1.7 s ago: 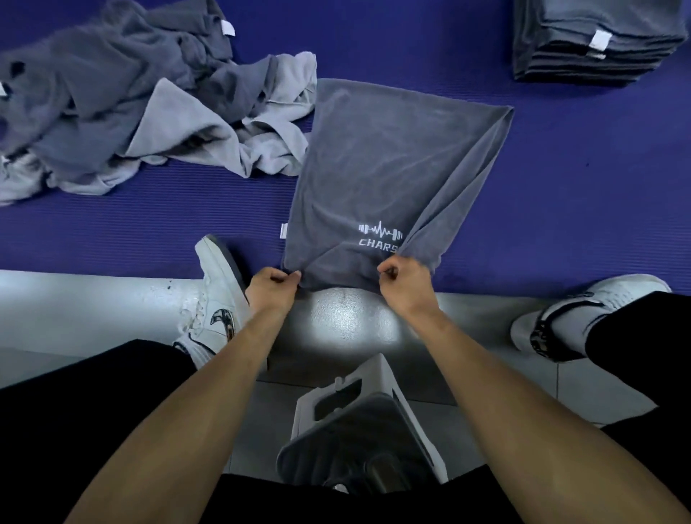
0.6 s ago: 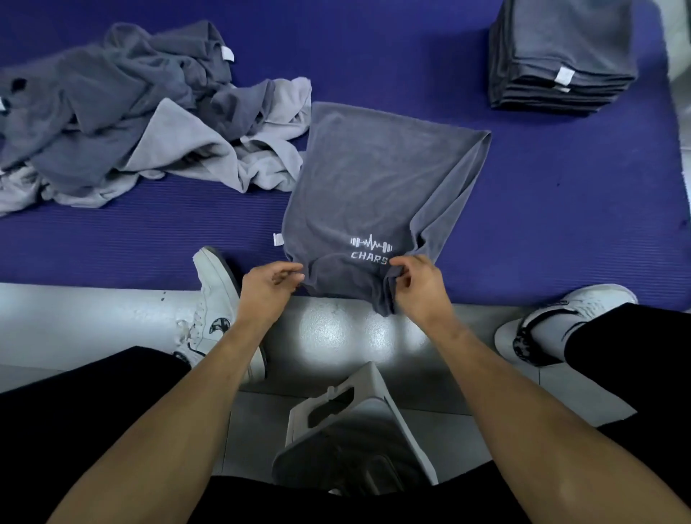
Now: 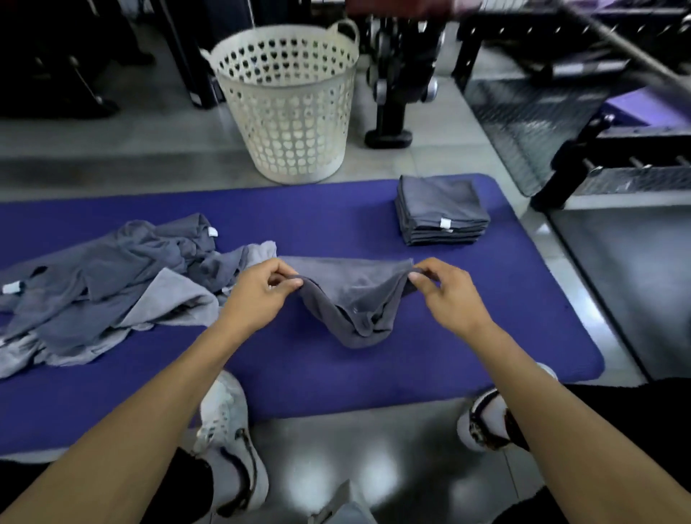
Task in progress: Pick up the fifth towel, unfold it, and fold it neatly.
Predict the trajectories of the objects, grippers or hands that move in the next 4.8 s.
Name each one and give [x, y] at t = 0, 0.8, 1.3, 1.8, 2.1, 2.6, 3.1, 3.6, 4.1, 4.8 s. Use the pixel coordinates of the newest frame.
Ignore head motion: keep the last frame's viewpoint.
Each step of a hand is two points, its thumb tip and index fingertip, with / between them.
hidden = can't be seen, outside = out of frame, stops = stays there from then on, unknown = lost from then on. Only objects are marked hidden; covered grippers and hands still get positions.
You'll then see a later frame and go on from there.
dark gray towel with white logo: [352, 297] [375, 325] [371, 209] [357, 352] [357, 346] [365, 348] [376, 335] [376, 344] [377, 341] [365, 337]
left hand: [297, 282]/[297, 281] [290, 172]/[290, 177] [272, 181]/[272, 189] [290, 319]/[288, 324] [320, 334]/[319, 336] [397, 325]/[396, 327] [409, 293]/[406, 297] [414, 295]/[408, 298] [416, 298]/[411, 296] [401, 296]/[404, 296]
right hand: [412, 273]/[410, 278] [486, 188]/[484, 199] [474, 194]/[468, 200] [438, 334]/[437, 341] [416, 345]/[415, 343] [411, 342]/[411, 336] [428, 358]/[431, 363] [435, 367]/[431, 370] stops

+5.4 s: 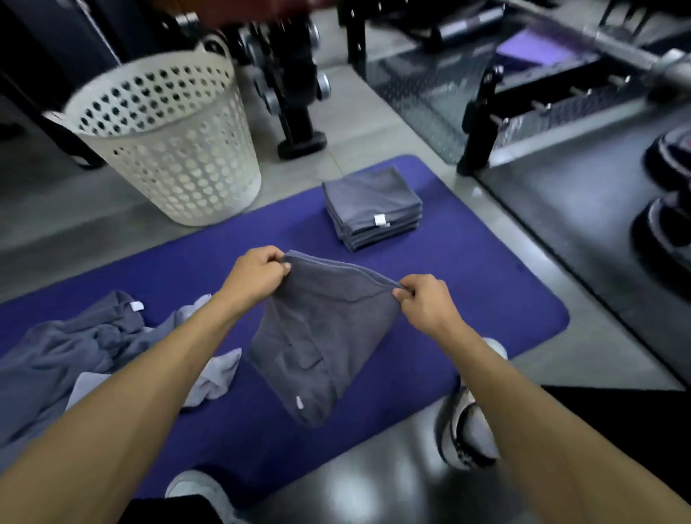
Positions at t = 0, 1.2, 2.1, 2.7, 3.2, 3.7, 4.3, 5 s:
dark gray towel with white logo: [322, 330] [301, 296] [297, 222] [332, 395] [339, 385] [337, 371] [335, 377] [332, 372]
left hand: [286, 266]/[288, 272] [224, 293]/[211, 295] [228, 225]/[233, 228] [273, 401]/[268, 409] [287, 368]/[286, 370] [303, 358]/[298, 347] [313, 373]/[300, 352] [319, 371]/[308, 370]
right hand: [400, 291]/[405, 306] [359, 226]/[371, 243] [360, 181]/[361, 197] [386, 367]/[394, 380] [376, 341]/[384, 352] [359, 338]/[364, 320] [349, 377]/[350, 350] [352, 365]/[351, 353]

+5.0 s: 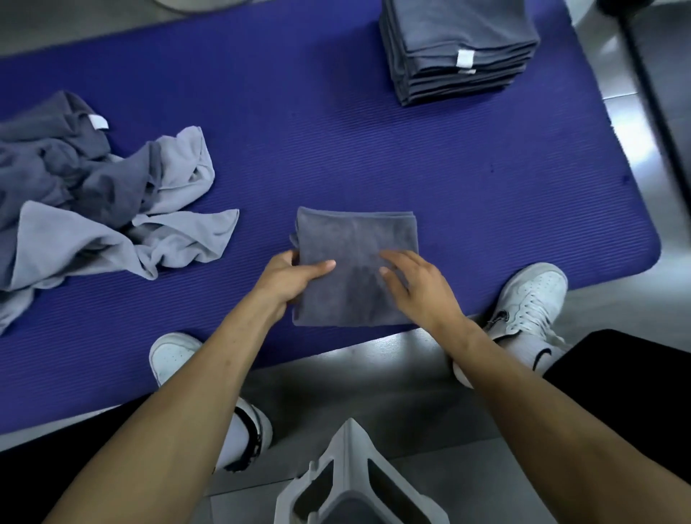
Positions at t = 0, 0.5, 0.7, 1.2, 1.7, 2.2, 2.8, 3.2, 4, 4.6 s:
dark gray towel with white logo: [354, 268] [324, 225] [312, 225] [392, 246] [412, 182] [435, 106] [430, 79] [427, 47] [437, 34] [449, 25]
left hand: [338, 264]/[323, 259] [326, 226]/[327, 236] [305, 228]/[310, 234] [338, 308]/[401, 193] [457, 80]/[438, 87] outside outside/[422, 6] outside outside [409, 34]/[411, 28]
right hand: [383, 266]/[382, 249] [356, 308]/[371, 241] [381, 275]/[364, 250] [430, 223]/[424, 218] [503, 169]/[494, 145] [540, 45]/[564, 48] [532, 8]/outside outside [516, 7]/outside [462, 39]/[461, 36]

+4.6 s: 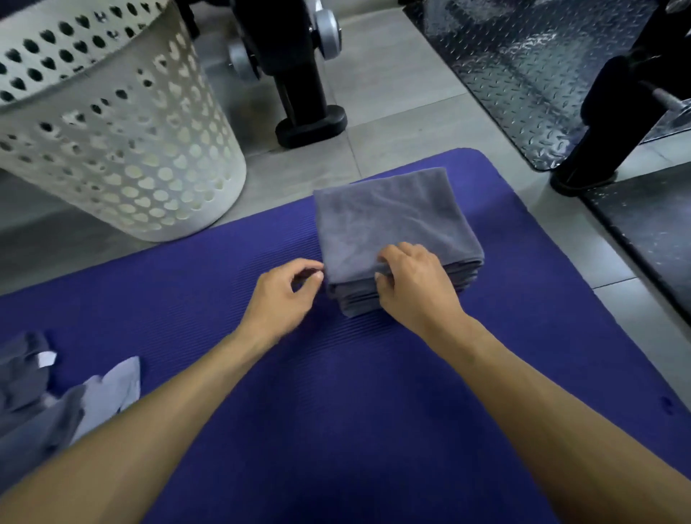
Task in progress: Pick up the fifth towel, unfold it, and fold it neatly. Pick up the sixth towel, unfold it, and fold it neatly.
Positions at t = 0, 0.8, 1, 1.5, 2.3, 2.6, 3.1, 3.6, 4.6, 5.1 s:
dark gray towel with white logo: [394, 225] [415, 206] stops
left hand: [320, 275]/[324, 265] outside outside outside unknown
right hand: [381, 272]/[382, 265] outside outside outside unknown

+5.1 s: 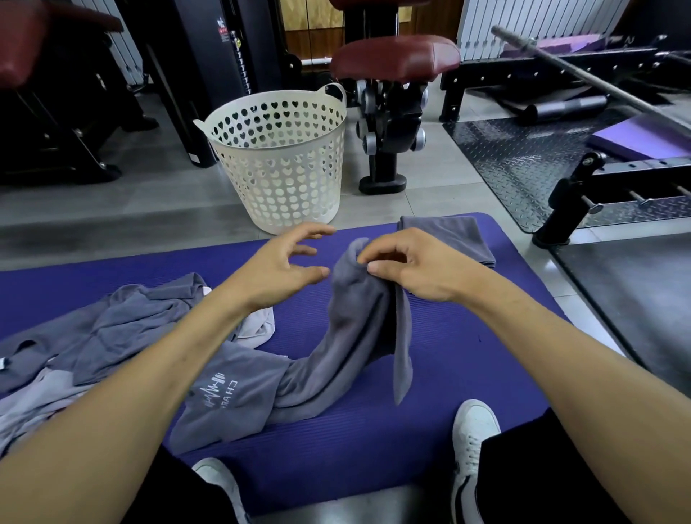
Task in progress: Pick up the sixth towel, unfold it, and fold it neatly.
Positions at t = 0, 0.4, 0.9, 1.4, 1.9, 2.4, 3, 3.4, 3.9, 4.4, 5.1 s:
dark gray towel with white logo: [324, 362] [323, 358] [310, 345] [298, 354] [281, 350] [275, 340] [293, 343] [300, 340] [298, 334] [308, 338] [318, 321]
left hand: [329, 270]/[340, 234] [341, 275]/[334, 276] [315, 225]/[318, 234] [345, 265]/[341, 249] [309, 236]/[306, 243] [288, 230]/[282, 240] [274, 289]/[280, 246] [268, 253]/[287, 242] [272, 266]/[287, 240] [283, 256]/[283, 258] [258, 226]/[262, 217]
right hand: [368, 264]/[353, 267] [383, 262]/[371, 267] [369, 290]/[374, 293] [335, 258]/[333, 262] [327, 307]/[348, 288] [359, 281]/[354, 287] [385, 243]/[369, 241] [388, 244]/[388, 238] [389, 222]/[386, 211] [385, 236]/[380, 235] [454, 192]/[448, 199]

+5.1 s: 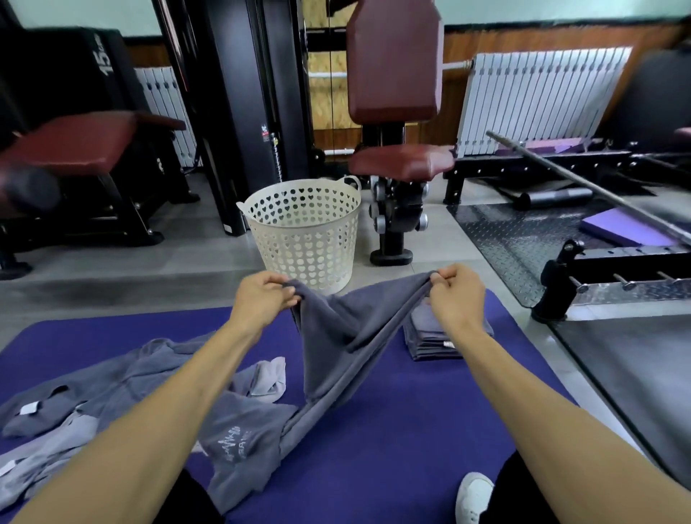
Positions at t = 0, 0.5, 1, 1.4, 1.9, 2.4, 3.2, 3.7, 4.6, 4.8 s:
dark gray towel with white logo: [329, 373] [345, 280] [383, 212] [353, 235] [352, 82] [342, 139] [360, 447] [357, 473] [349, 463] [351, 463]
left hand: [288, 294]/[292, 287] [201, 39]/[195, 26] outside [264, 70]/[282, 59] outside outside [270, 236]/[275, 231] [302, 417]/[304, 417] [299, 407]/[299, 405] [298, 403]/[296, 403]
right hand: [437, 275]/[432, 280] outside outside [454, 23]/[447, 36] outside outside [446, 213]/[445, 224] [411, 403]/[414, 409] [355, 401]/[355, 404] [354, 403]/[354, 406]

